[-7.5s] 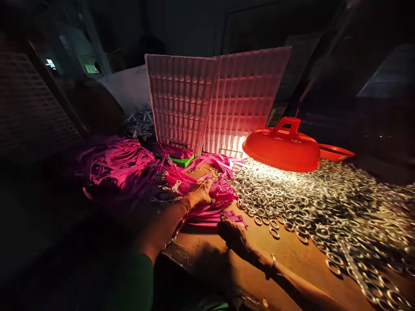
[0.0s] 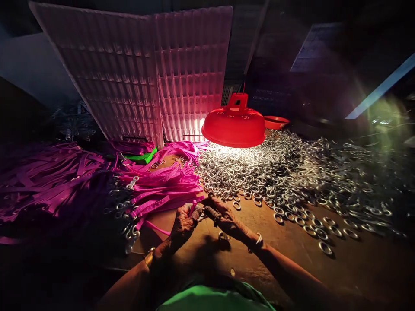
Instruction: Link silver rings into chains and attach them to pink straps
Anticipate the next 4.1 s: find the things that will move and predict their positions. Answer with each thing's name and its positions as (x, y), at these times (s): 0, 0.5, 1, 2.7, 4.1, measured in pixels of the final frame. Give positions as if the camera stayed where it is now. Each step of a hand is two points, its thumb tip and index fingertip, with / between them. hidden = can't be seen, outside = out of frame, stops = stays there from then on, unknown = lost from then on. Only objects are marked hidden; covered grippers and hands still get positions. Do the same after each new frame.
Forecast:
single pink strap: (162, 231) (160, 230) (159, 229) (160, 237) (166, 245)
silver ring chain with clasp: (205, 214) (199, 216) (199, 217) (197, 220) (204, 230)
right hand: (207, 209)/(204, 206) (204, 217)/(201, 219) (204, 221)/(202, 214) (202, 224)/(196, 224) (212, 238)/(210, 247)

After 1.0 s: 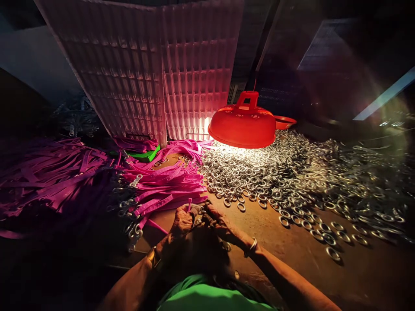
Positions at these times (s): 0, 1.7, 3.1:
single pink strap: (162, 229) (163, 237) (170, 245)
silver ring chain with clasp: (202, 218) (201, 220) (208, 232)
left hand: (201, 204)/(197, 210) (198, 218)/(198, 219) (210, 240)/(209, 237)
right hand: (208, 222)/(206, 215) (206, 224)/(199, 225) (216, 240)/(214, 248)

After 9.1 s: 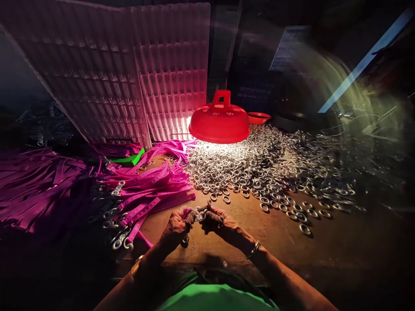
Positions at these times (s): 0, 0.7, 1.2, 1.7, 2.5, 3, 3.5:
single pink strap: (149, 244) (146, 242) (150, 242) (145, 244) (161, 253) stops
silver ring chain with clasp: (200, 215) (195, 211) (194, 209) (194, 212) (193, 214) (192, 216) (189, 214)
left hand: (197, 214)/(195, 220) (195, 209)/(192, 213) (193, 210)/(193, 208) (196, 216)/(193, 220) (196, 214)/(188, 219) (196, 219)/(192, 223) (192, 214)/(191, 214)
right hand: (206, 216)/(202, 215) (199, 211)/(199, 213) (198, 211)/(195, 211) (201, 214)/(199, 216) (203, 216)/(195, 211) (207, 222)/(197, 221) (200, 211)/(197, 212)

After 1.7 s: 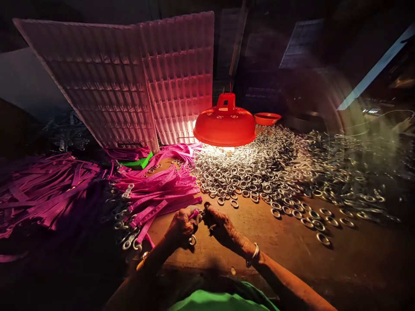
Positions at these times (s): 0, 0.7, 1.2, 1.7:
single pink strap: (153, 245) (168, 256) stops
right hand: (208, 219)/(206, 220) (210, 220)/(202, 215) (213, 227)/(204, 225) (206, 215)/(204, 216)

